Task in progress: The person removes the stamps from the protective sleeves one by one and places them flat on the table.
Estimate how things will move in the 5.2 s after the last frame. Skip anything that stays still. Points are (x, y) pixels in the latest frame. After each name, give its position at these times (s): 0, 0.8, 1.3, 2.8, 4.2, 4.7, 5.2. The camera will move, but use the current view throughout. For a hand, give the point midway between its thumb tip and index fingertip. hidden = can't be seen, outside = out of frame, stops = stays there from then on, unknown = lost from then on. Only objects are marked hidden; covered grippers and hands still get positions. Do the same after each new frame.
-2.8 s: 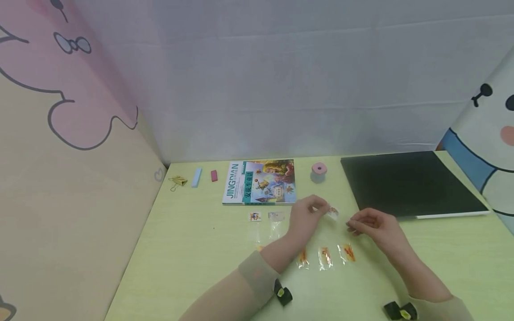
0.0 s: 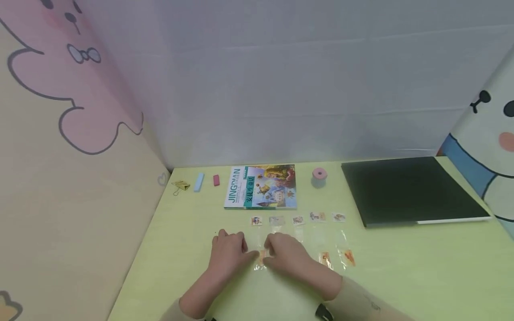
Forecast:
orange stamp: (263, 257) (260, 256) (261, 258) (267, 246) (260, 247) (255, 256) (254, 260)
clear plastic sleeve: (261, 260) (260, 260) (261, 258) (265, 247) (254, 270) (255, 276) (254, 278)
left hand: (250, 252) (254, 261) (256, 257) (265, 243) (246, 270) (246, 275) (244, 276)

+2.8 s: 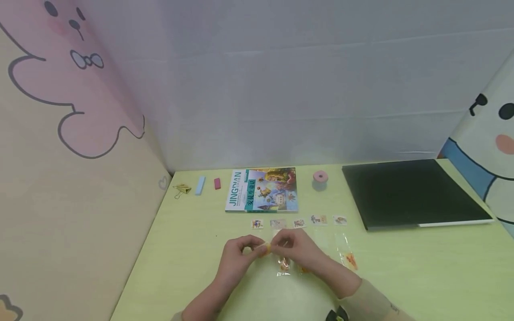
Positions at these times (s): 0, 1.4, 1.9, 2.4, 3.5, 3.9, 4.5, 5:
orange stamp: (267, 249) (261, 250) (256, 259) (255, 263) hidden hidden hidden hidden
clear plastic sleeve: (266, 250) (255, 274) (256, 279) (255, 281) hidden hidden hidden hidden
orange stamp: (284, 264) (284, 264) (284, 264) (284, 264) (284, 264) (283, 262) (282, 261) (278, 249)
clear plastic sleeve: (284, 267) (284, 267) (284, 267) (284, 267) (284, 267) (283, 262) (282, 261) (278, 249)
left hand: (265, 246) (247, 273) (247, 278) (245, 279) (279, 263) (279, 262) (280, 263) (280, 251)
right hand: (269, 249) (267, 255) (265, 262) (269, 264) (287, 264) (286, 262) (282, 262) (281, 247)

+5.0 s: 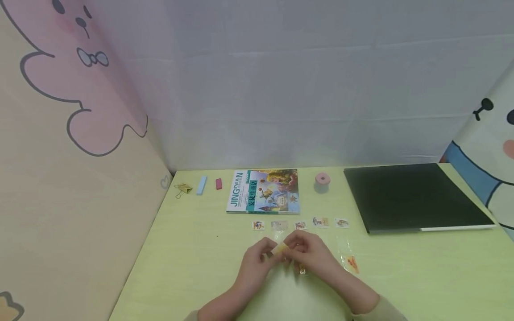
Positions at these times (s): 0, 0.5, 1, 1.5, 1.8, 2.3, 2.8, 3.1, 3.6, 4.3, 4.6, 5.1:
orange stamp: (279, 250) (282, 254) (281, 254) (283, 255) (291, 249) (284, 254) (282, 263) stops
clear plastic sleeve: (279, 250) (281, 254) (279, 254) (280, 256) (282, 264) (284, 280) (283, 283) stops
left hand: (281, 252) (280, 251) (279, 255) (279, 257) (277, 262) (278, 280) (276, 288) (276, 288) (286, 271) (303, 263) stops
right hand: (282, 248) (284, 249) (285, 252) (286, 253) (293, 246) (289, 257) (289, 264) (289, 265) (300, 257) (309, 264) stops

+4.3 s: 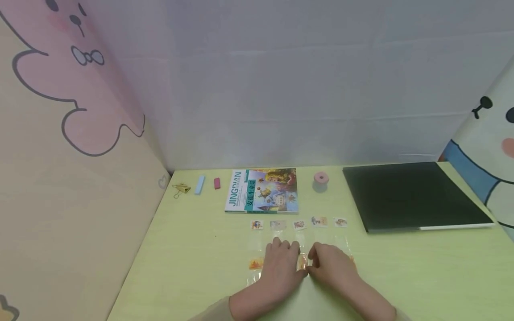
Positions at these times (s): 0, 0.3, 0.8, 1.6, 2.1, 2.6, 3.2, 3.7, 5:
orange stamp: (303, 262) (304, 262) (303, 261) (306, 250) (308, 252) (306, 255) (306, 248) (302, 243) (302, 261)
clear plastic sleeve: (303, 262) (304, 262) (303, 261) (305, 252) (307, 254) (306, 256) (307, 250) (310, 255) (307, 283)
left hand: (301, 263) (302, 263) (302, 263) (301, 244) (303, 246) (297, 250) (300, 246) (296, 240) (296, 262)
right hand: (308, 264) (307, 262) (305, 263) (308, 241) (310, 241) (310, 244) (310, 242) (314, 254) (314, 289)

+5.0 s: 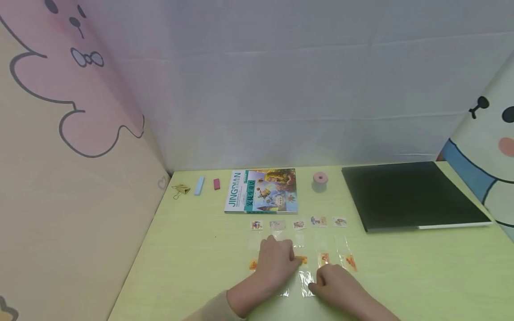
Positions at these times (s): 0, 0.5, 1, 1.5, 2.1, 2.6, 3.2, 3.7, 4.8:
clear plastic sleeve: (324, 259) (324, 259) (324, 259) (325, 262) (326, 262) (328, 262) (329, 259) (330, 262) (334, 269)
left hand: (296, 261) (308, 254) (322, 262) (323, 263) (323, 261) (322, 256) (325, 252) (324, 251) (319, 248)
right hand: (314, 288) (326, 263) (328, 264) (328, 264) (327, 263) (328, 258) (329, 253) (330, 255) (336, 265)

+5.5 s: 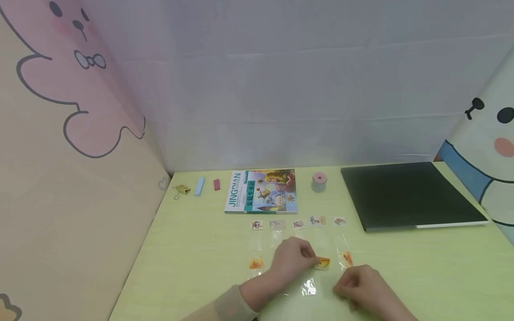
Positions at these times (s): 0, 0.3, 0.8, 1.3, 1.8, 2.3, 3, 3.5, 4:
left hand: (316, 261) (316, 263) (321, 259) (335, 252) (342, 261) (342, 262) (339, 246) stops
right hand: (335, 290) (336, 294) (342, 278) (348, 260) (348, 261) (346, 259) (351, 253) (354, 250) (355, 250)

